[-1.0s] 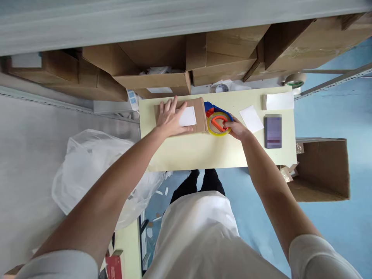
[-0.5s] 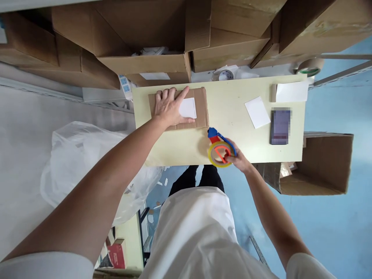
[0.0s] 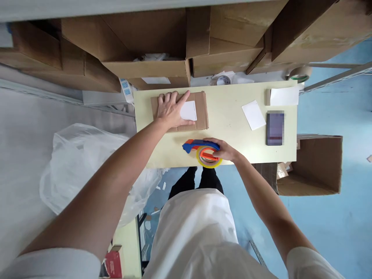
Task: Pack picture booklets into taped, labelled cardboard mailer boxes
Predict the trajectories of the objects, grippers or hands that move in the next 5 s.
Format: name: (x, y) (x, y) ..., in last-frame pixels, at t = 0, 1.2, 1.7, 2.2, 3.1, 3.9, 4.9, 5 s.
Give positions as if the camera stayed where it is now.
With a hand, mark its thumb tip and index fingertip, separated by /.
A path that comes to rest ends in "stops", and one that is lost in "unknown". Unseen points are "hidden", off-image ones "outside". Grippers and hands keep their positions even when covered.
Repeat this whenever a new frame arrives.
small taped cardboard mailer box: (180, 112) (185, 124) (186, 126) (189, 127) (198, 140) (201, 139) (204, 138) (204, 138)
orange and blue tape dispenser with yellow tape: (206, 153) hidden outside stops
white adhesive shipping label: (253, 115) (253, 115) (253, 115) (253, 115) (253, 115) (253, 115) (244, 121) (246, 122)
left hand: (192, 123)/(185, 90) (174, 136)/(158, 122) (177, 143)/(158, 130) (175, 149)/(169, 136) (190, 153)/(186, 134) (235, 135)/(233, 126) (242, 128)/(238, 124) (244, 127)/(241, 121)

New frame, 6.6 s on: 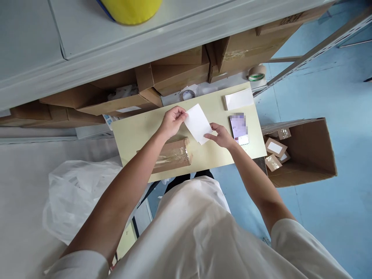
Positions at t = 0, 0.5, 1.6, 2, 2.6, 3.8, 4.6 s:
white adhesive shipping label: (198, 122) hidden (194, 124) (184, 127) (168, 175) (120, 234) (119, 227)
left hand: (186, 115)/(185, 116) (205, 130)/(209, 125) (194, 116)/(195, 120) (184, 139)/(190, 140) (160, 174)/(163, 167) (117, 242)/(131, 227) (124, 230)/(138, 225)
right hand: (204, 135)/(204, 129) (202, 129)/(201, 131) (204, 138)/(202, 135) (199, 133)/(199, 119) (170, 182)/(162, 174) (142, 227)/(125, 226) (137, 231)/(125, 230)

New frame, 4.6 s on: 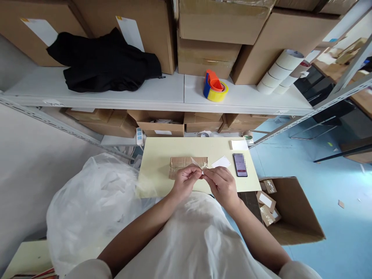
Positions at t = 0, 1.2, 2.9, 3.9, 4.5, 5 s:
white adhesive shipping label: (202, 167) (206, 175) (226, 159) (209, 180) (189, 169) (188, 168)
right hand: (204, 177)/(201, 173) (211, 180)/(205, 176) (231, 164)/(230, 168) (223, 172)/(222, 176) (201, 166)/(201, 167) (200, 165)/(199, 166)

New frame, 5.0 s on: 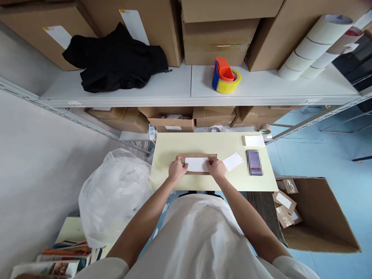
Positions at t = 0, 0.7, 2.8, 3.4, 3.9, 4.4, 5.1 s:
small taped cardboard mailer box: (198, 164) (200, 163) (307, 219) (288, 184) stops
white adhesive shipping label: (196, 164) (200, 163) (355, 227) hidden hidden hidden hidden
left hand: (186, 164)/(182, 158) (196, 171)/(199, 158) (343, 207)/(330, 196) (234, 183)/(228, 177) (152, 228)/(153, 223) outside/(115, 278) outside
right hand: (209, 162)/(208, 162) (191, 170)/(196, 156) outside (268, 187)/(263, 179) (177, 214)/(172, 210) (134, 221)/(129, 221) outside

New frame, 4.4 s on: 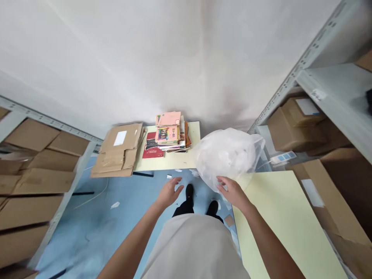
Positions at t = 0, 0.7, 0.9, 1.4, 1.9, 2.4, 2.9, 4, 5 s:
pink picture booklet: (167, 134) (165, 136) (167, 138) (165, 142) (175, 147) (234, 224) outside outside outside
left hand: (184, 187)/(184, 182) (155, 134)/(159, 131) (156, 135)/(160, 133) (156, 145)/(155, 148) (161, 152)/(164, 153) (219, 212)/(216, 210) (277, 277)/(269, 265) (306, 257)/(299, 258) outside
right hand: (218, 187)/(214, 179) (165, 149)/(162, 134) (167, 143)/(163, 136) (172, 152)/(165, 143) (187, 147)/(192, 142) (265, 239)/(258, 226) outside outside outside

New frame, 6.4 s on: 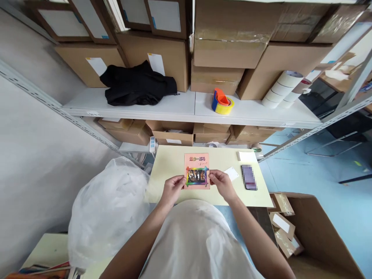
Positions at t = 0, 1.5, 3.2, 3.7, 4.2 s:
orange and blue tape dispenser with yellow tape: (222, 102) hidden (222, 102) (226, 102) (226, 159)
pink picture booklet: (196, 170) (160, 152) hidden hidden (181, 151)
left hand: (187, 178)/(187, 178) (163, 163)/(162, 162) (221, 97)/(214, 100) (223, 103)/(219, 101) (224, 163)/(218, 155)
right hand: (209, 173)/(206, 174) (170, 161)/(170, 162) (232, 100)/(232, 100) unknown

